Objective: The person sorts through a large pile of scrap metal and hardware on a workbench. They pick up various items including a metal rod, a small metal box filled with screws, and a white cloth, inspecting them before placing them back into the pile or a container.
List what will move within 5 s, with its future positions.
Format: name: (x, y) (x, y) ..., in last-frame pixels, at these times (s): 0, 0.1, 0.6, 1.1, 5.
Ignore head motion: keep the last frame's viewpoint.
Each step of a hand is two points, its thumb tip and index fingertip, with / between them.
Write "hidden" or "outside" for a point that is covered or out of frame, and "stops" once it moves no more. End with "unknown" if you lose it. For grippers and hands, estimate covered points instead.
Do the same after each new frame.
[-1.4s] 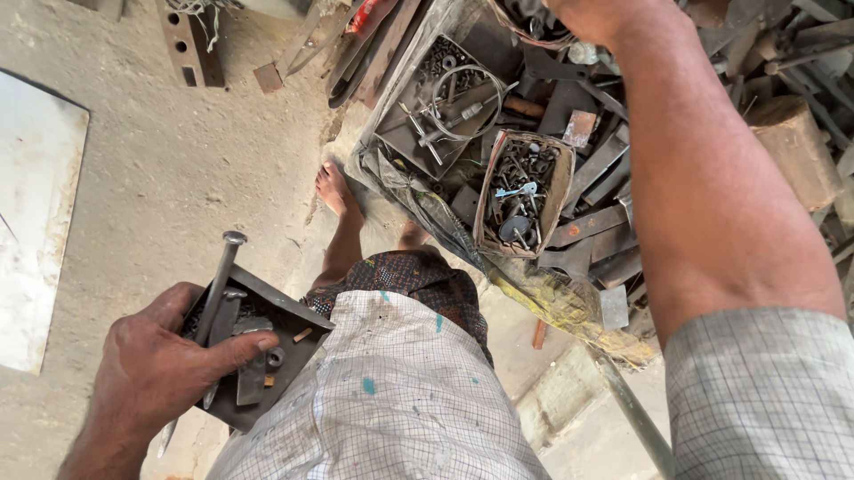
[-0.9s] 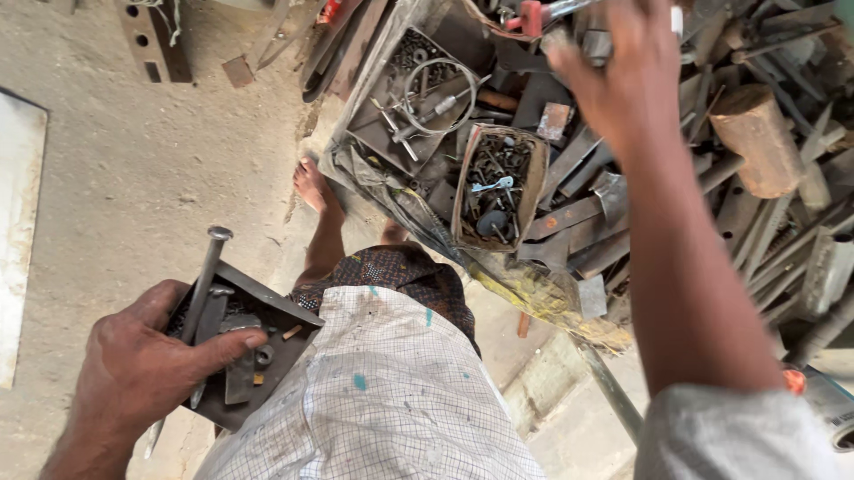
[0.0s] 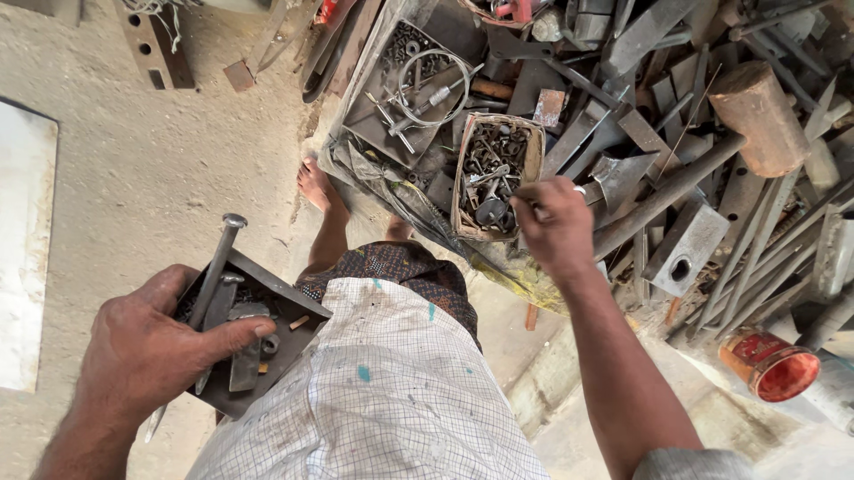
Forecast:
dark metal tray with long nails and hardware: (248, 333) (251, 335) (255, 337) (295, 355) hidden
left hand: (264, 328)/(207, 321) (266, 328)/(207, 319) (275, 325)/(210, 319) (314, 351)/(265, 321) unknown
right hand: (517, 200)/(518, 197) (533, 204)/(536, 198) (574, 233)/(582, 226) (531, 319)/(523, 306) (628, 239)/(626, 233)

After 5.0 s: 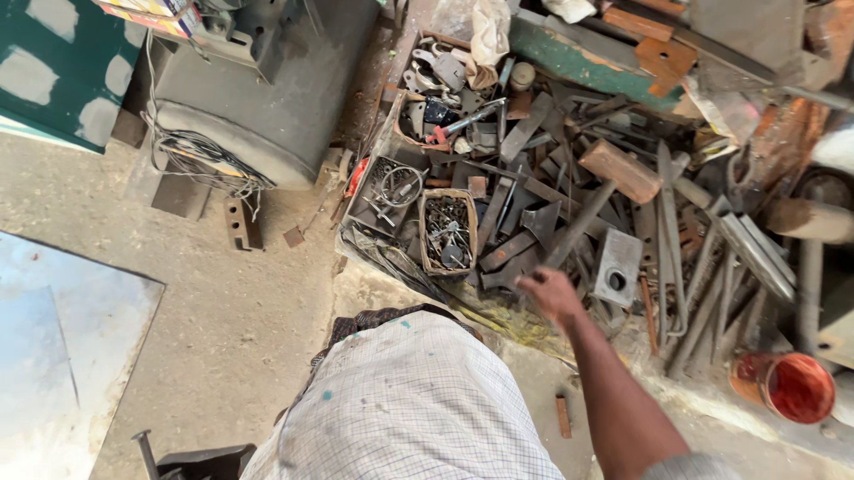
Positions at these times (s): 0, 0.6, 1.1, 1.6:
thin metal rod: (507, 204) (507, 204) (511, 201) (520, 225)
right hand: (518, 279)/(522, 280) (522, 172)/(519, 158) (514, 168)/(516, 170) (549, 206)/(550, 206)

